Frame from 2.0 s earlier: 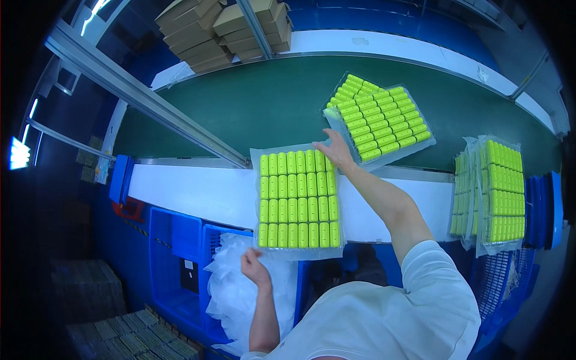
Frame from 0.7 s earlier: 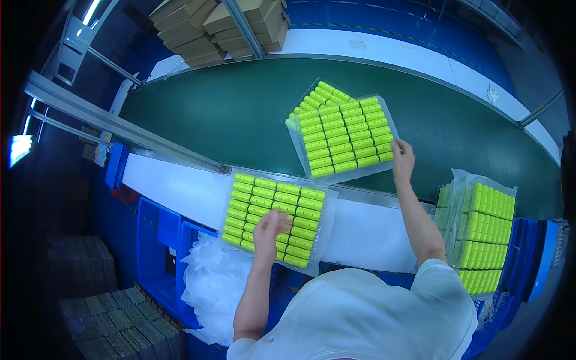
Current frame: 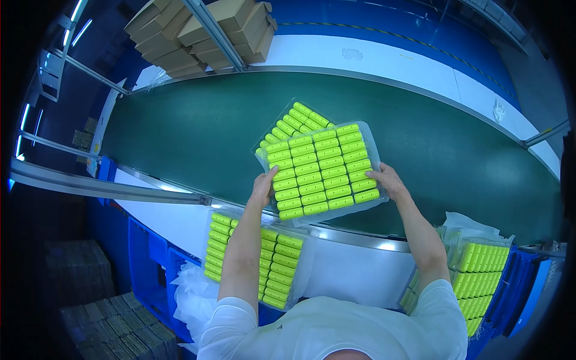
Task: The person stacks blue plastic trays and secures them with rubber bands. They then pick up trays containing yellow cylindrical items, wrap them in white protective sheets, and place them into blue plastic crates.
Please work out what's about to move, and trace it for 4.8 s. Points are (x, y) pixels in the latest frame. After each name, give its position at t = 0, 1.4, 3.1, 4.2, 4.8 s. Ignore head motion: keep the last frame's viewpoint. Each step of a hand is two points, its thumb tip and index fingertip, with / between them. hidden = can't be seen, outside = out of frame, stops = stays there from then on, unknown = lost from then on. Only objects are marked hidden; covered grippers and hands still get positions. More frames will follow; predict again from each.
lined tray of yellow cylinders: (322, 172) (245, 244) (256, 251) (252, 248) (255, 244)
clear tray of yellow cylinders: (295, 127) (295, 127) (295, 127) (273, 134) (340, 166)
left hand: (277, 167)/(278, 174) (190, 227)/(197, 215) (321, 290)/(324, 274) (216, 271)/(211, 264) (197, 255)/(189, 257)
right hand: (368, 172)/(368, 165) (296, 278)/(302, 259) (203, 219)/(202, 227) (310, 175)/(309, 175) (395, 195)/(392, 195)

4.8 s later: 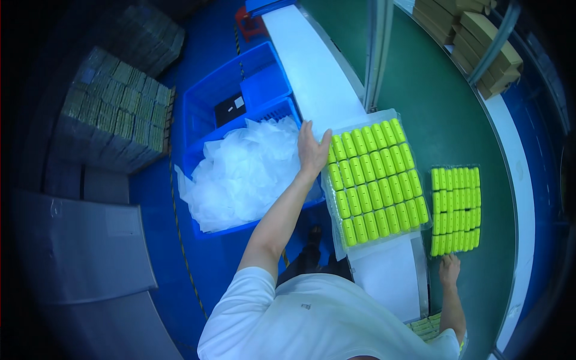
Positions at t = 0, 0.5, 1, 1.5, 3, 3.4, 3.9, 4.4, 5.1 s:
clear tray of yellow cylinders: (455, 211) (448, 203) (448, 203) (448, 203) (448, 203) (448, 203) (448, 189) (452, 191) (458, 217)
white protective sheet: hidden (273, 136) (224, 122) (254, 132) (372, 190) (383, 198) (386, 208) stops
left hand: (328, 135)/(312, 126) (291, 127)/(281, 112) (217, 104)/(223, 104) (254, 133)/(254, 112) (357, 128)/(358, 118) (374, 186)/(387, 163) (360, 187)/(375, 161) (413, 174)/(422, 159) (458, 191)/(457, 176)
right hand: (444, 260)/(443, 259) (446, 274)/(450, 270) (250, 136)/(272, 99) (286, 116)/(285, 117) (398, 243)/(397, 241) (399, 245)/(396, 242) (428, 219)/(421, 222) (431, 227)/(425, 231) (489, 187)/(486, 186)

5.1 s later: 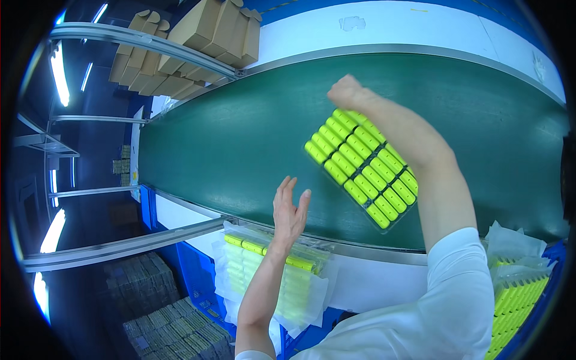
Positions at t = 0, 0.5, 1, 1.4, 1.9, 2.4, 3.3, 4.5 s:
clear tray of yellow cylinders: (367, 164) (361, 170) (359, 177) (339, 220) (340, 254) (345, 235) (348, 240) (348, 240)
left hand: (304, 191)/(291, 179) (296, 182)/(297, 178) (297, 187)/(297, 188) (272, 202)/(274, 199) (261, 235)/(262, 229) (273, 218)/(275, 211) (265, 208)/(283, 194) (296, 282)/(287, 270)
right hand: (341, 101)/(342, 102) (420, 183)/(427, 176) (424, 195)/(423, 191) (436, 226)/(434, 216) (425, 254)/(423, 243) (417, 241)/(417, 232) (414, 247)/(406, 233) (445, 266)/(439, 262)

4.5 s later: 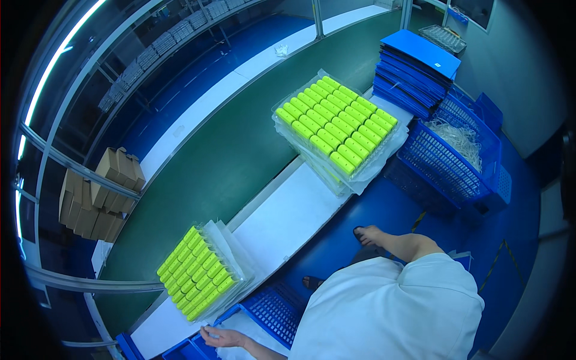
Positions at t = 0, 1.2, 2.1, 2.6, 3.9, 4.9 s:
left hand: (206, 324)/(202, 323) (267, 116)/(272, 113) (301, 158)/(303, 159) (328, 168)/(321, 171) (348, 294)/(347, 296) outside
right hand: (357, 227)/(359, 232) (411, 122)/(393, 122) (404, 127)/(392, 127) (388, 118)/(377, 122) (412, 221)/(416, 222) (280, 356)/(273, 347)

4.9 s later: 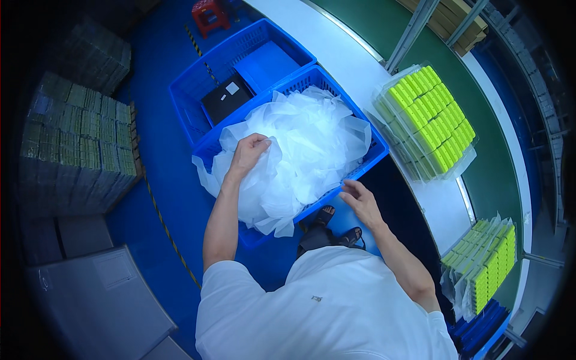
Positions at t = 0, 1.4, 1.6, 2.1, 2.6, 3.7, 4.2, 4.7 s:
large white protective sheet: (284, 153) (412, 188) (389, 212) (399, 198) (442, 225) (467, 246) (470, 258) (459, 256)
left hand: (270, 145)/(271, 144) (370, 223)/(370, 212) (331, 203)/(328, 197) (318, 164)/(313, 148) (430, 215)/(428, 209) (461, 173)/(457, 171) (460, 206)/(460, 192) (434, 208)/(432, 184)
right hand: (341, 196)/(344, 184) (434, 202)/(431, 193) (439, 221)/(437, 213) (445, 224)/(444, 216) (450, 258)/(452, 252) (433, 301)/(441, 285) (467, 298)/(467, 291) (466, 293)/(465, 287)

